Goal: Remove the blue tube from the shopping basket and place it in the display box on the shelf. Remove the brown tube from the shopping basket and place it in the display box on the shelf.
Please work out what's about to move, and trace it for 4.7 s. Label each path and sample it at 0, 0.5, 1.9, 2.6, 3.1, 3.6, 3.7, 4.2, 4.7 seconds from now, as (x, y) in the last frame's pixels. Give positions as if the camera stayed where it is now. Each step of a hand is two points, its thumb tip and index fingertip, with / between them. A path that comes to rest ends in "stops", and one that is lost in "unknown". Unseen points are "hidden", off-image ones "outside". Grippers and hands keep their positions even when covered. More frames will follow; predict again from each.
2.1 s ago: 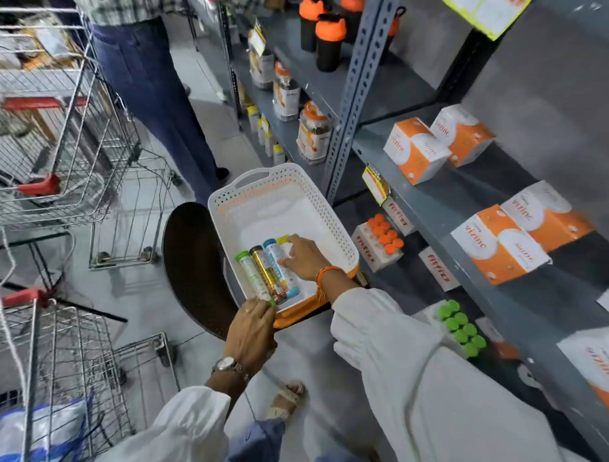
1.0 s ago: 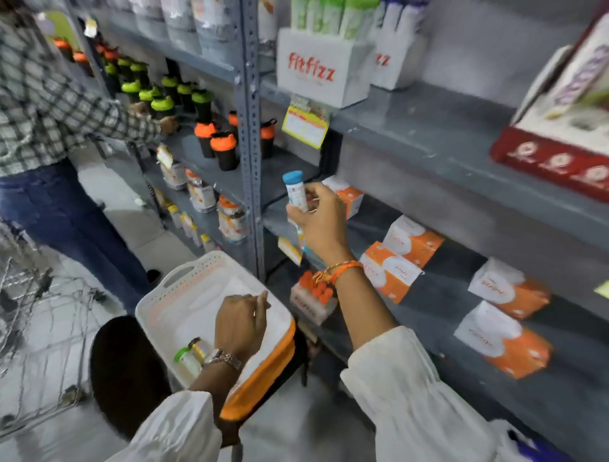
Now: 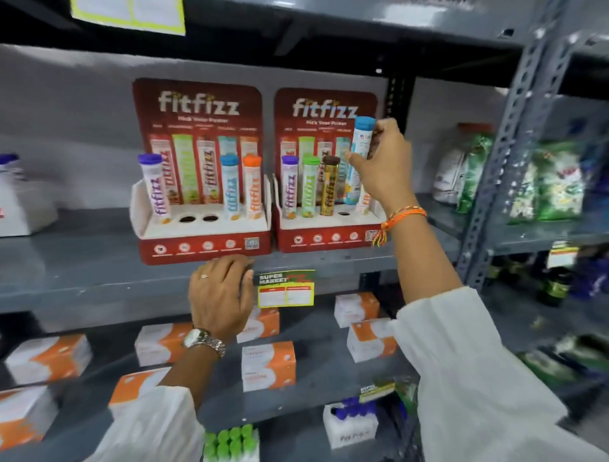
blue-capped fitfizz tube: (358, 160) (351, 180) (347, 186) (335, 184) stops
left hand: (246, 270)/(247, 264) (244, 279)/(243, 259) (243, 277)/(243, 260) (225, 275)/(226, 261) outside outside outside outside outside
right hand: (349, 157)/(368, 133) (344, 179)/(359, 151) (351, 170)/(346, 145) (299, 148)/(294, 115) (26, 355)/outside outside outside outside outside

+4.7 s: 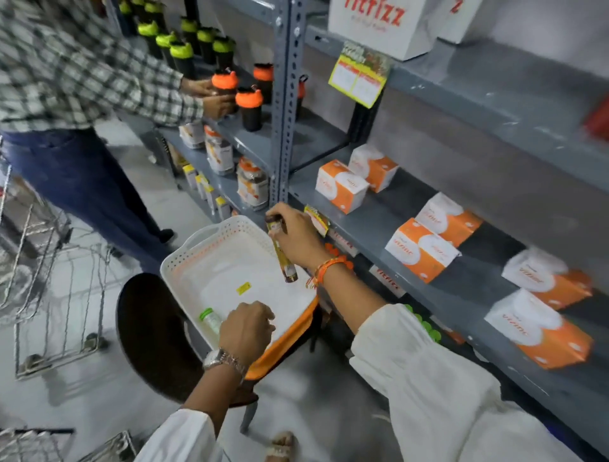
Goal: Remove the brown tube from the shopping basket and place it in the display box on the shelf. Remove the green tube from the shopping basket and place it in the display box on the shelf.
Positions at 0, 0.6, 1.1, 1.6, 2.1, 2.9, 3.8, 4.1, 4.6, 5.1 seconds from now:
brown fitfizz tube: (282, 249) outside outside outside outside outside hidden hidden hidden hidden
green-capped fitfizz tube: (215, 325) (215, 325) (215, 325) (215, 325) (215, 325) (215, 325) (215, 325) (215, 325) (222, 330) (241, 305)
left hand: (273, 323)/(273, 315) (531, 174)/(531, 139) (581, 173)/(587, 139) (580, 172)/(582, 139) (578, 173)/(580, 141) (578, 174)/(580, 141) (305, 296)/(301, 280) (265, 355)/(264, 344) (249, 389)/(256, 364) (249, 382)/(256, 373)
right hand: (279, 231)/(271, 220) outside outside outside outside outside (326, 219)/(322, 210) (263, 289)/(260, 281) (213, 322)/(209, 310) (230, 293)/(231, 281)

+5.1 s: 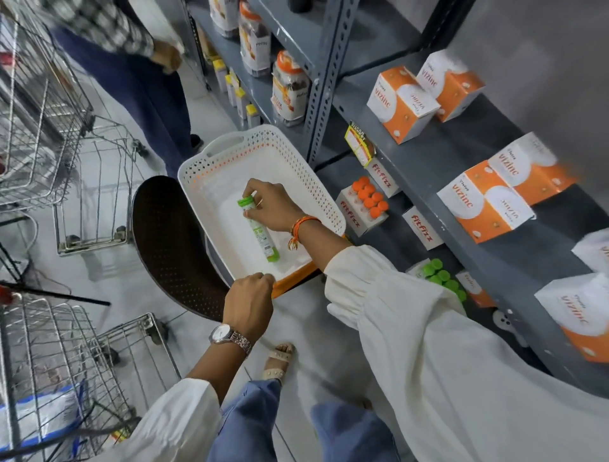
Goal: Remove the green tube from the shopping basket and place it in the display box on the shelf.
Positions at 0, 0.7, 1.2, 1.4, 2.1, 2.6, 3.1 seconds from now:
green-capped fitfizz tube: (259, 230) outside hidden hidden hidden hidden hidden
left hand: (259, 306)/(267, 299) (464, 158)/(463, 155) outside outside outside outside outside
right hand: (249, 214)/(251, 201) outside unknown

